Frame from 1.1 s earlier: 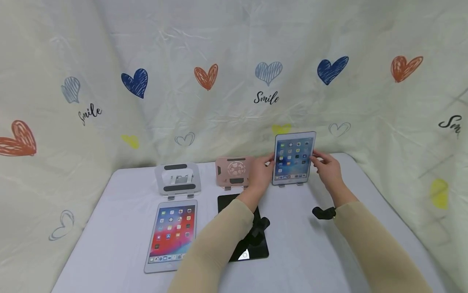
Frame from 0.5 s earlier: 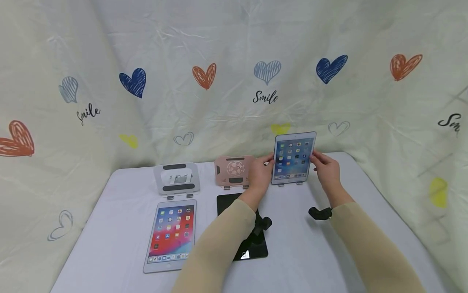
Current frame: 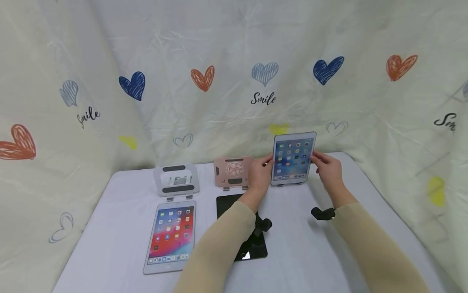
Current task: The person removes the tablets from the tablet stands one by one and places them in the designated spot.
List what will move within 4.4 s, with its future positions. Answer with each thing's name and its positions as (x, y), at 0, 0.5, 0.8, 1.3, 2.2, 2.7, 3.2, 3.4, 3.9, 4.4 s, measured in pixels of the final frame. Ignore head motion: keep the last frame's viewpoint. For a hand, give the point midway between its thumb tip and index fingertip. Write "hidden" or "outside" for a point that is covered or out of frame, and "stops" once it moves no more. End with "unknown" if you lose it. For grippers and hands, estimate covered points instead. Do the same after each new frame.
white tablet with blue screen: (293, 159) (292, 161) (292, 166) (290, 177) (298, 196) (301, 202) (303, 209) (304, 211) (305, 215) (304, 216)
left hand: (280, 156) (279, 158) (279, 162) (276, 172) (283, 188) (286, 195) (287, 205) (288, 208) (287, 216) (288, 218)
right hand: (319, 153) (319, 154) (319, 157) (315, 167) (322, 186) (324, 192) (327, 200) (327, 202) stops

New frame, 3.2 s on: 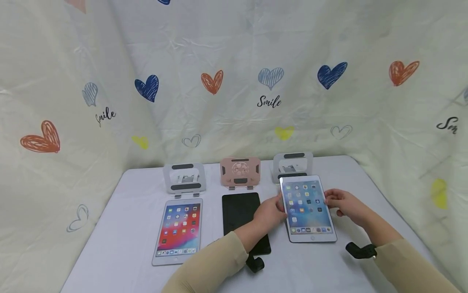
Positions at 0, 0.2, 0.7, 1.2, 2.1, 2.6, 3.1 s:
left hand: (292, 204) (292, 208) (291, 216) (292, 217) stops

